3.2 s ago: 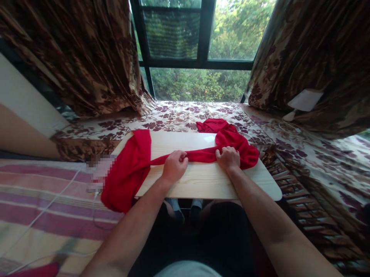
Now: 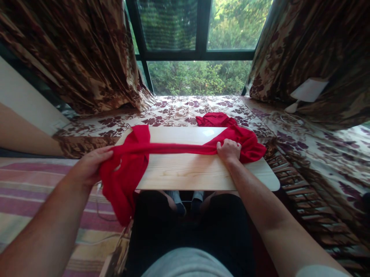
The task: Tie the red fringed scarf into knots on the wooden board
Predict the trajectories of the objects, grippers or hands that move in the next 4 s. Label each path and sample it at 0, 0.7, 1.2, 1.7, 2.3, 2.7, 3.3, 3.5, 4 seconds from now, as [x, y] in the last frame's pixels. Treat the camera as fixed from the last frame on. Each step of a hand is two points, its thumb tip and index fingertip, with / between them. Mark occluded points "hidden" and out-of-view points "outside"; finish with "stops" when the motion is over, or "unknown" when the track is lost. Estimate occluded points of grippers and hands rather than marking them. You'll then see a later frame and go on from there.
red fringed scarf: [185, 148] [183, 147] [181, 147] [177, 150] [183, 148] [179, 149] [177, 150] [178, 150] [176, 155]
left hand: [124, 154]/[128, 154] [139, 165]/[131, 164] [127, 168]/[127, 171] unknown
right hand: [220, 143]/[224, 144] [218, 142]/[219, 141] [200, 149]/[200, 144] [213, 129]/[214, 127] [219, 131]/[218, 125] [187, 146]/[185, 142] [194, 139]/[193, 139] [199, 135]/[198, 134] [207, 134]/[207, 134]

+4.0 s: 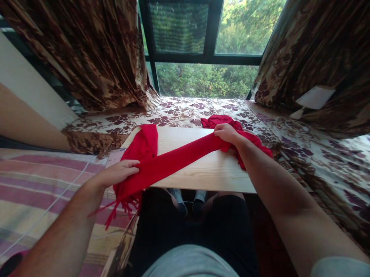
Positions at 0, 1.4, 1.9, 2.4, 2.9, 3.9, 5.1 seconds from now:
red fringed scarf: [185, 155] [186, 162] stops
left hand: [139, 172]/[140, 171] [148, 170]/[145, 167] [139, 172]/[138, 172] [139, 174]/[138, 172] [139, 169]/[135, 170] [139, 168]/[132, 170] [131, 178]/[129, 173]
right hand: [215, 135]/[214, 136] [198, 157]/[194, 154] [200, 158]/[195, 155] [204, 159]/[201, 157] [209, 159]/[206, 158] [204, 159]/[204, 157] [204, 159]/[204, 157]

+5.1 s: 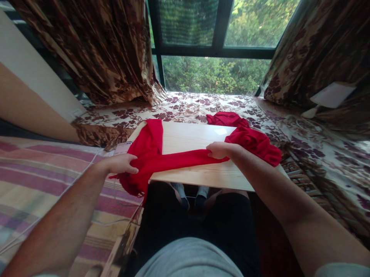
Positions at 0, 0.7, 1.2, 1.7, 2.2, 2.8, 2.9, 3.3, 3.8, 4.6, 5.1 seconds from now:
red fringed scarf: [190, 158] [190, 158] [190, 159] [190, 158] [190, 158] [190, 158] [190, 158] [191, 158] [194, 158] [204, 156] [204, 155]
left hand: [137, 171]/[135, 166] [139, 170]/[138, 166] [140, 167]/[142, 163] [135, 166]/[130, 167] [132, 163]/[125, 167] [159, 163]/[162, 156] [163, 161]/[165, 153] [168, 155]/[163, 155] [168, 154]/[163, 155] [169, 155]/[163, 157] [165, 154]/[158, 155]
right hand: [209, 156]/[209, 154] [209, 155]/[209, 153] [209, 154]/[209, 153] [209, 155]/[209, 153] [209, 155]/[209, 153] [209, 156]/[209, 154] [209, 156]/[209, 154] [209, 155]/[209, 154] [209, 156]/[209, 152] [242, 151]/[239, 147] [233, 153]/[232, 147]

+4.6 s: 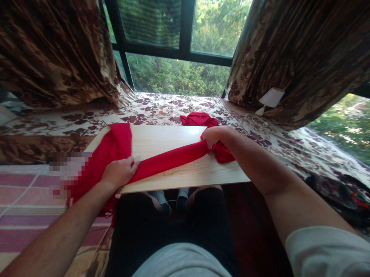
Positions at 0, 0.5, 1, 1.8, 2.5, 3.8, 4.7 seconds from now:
red fringed scarf: [178, 157] [178, 156] [184, 154] [182, 152] [185, 154] [185, 152] [186, 155]
left hand: [139, 161]/[133, 165] [134, 161]/[126, 163] [177, 168]/[179, 159] [181, 169]/[178, 153] [181, 169]/[179, 156] [181, 169]/[177, 152] [181, 169]/[184, 158]
right hand: [212, 148]/[209, 145] [205, 150]/[204, 146] [210, 142]/[202, 135] [224, 121]/[223, 120] [226, 133]/[224, 132] [208, 142]/[208, 143] [202, 146]/[197, 142]

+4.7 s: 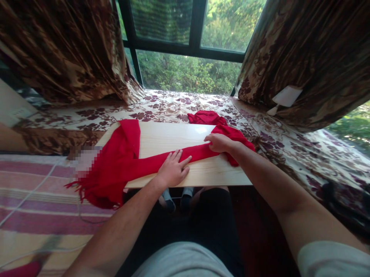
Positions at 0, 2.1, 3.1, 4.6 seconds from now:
red fringed scarf: [193, 153] [178, 129] [167, 122] [178, 133]
left hand: [188, 167]/[191, 156] [173, 122]/[174, 122] [148, 122]/[150, 121] [152, 136]/[154, 132]
right hand: [210, 145]/[205, 141] [189, 126]/[184, 125] [204, 139]/[204, 140] [222, 131]/[221, 129]

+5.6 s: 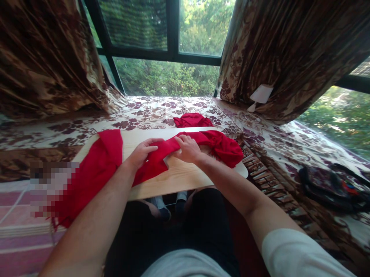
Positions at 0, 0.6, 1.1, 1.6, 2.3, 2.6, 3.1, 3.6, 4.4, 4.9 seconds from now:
red fringed scarf: [168, 147] [164, 141] [164, 137] [153, 145] [169, 158] [170, 157] [175, 148] [175, 155] [175, 162] [176, 169]
left hand: [160, 149]/[162, 140] [147, 153]/[150, 147] [143, 149]/[145, 147] [122, 152]/[123, 150] [166, 178]/[166, 175] [170, 167]/[174, 165] [160, 156]/[165, 154] [155, 159]/[157, 155] [156, 161]/[157, 155] [151, 163]/[155, 157]
right hand: [175, 153]/[175, 138] [182, 136]/[179, 135] [180, 131]/[179, 129] [166, 144]/[169, 142] [188, 143]/[185, 139] [189, 151]/[188, 146] [202, 133]/[202, 131] [206, 153]/[202, 152] [196, 159]/[195, 158] [197, 165]/[196, 164]

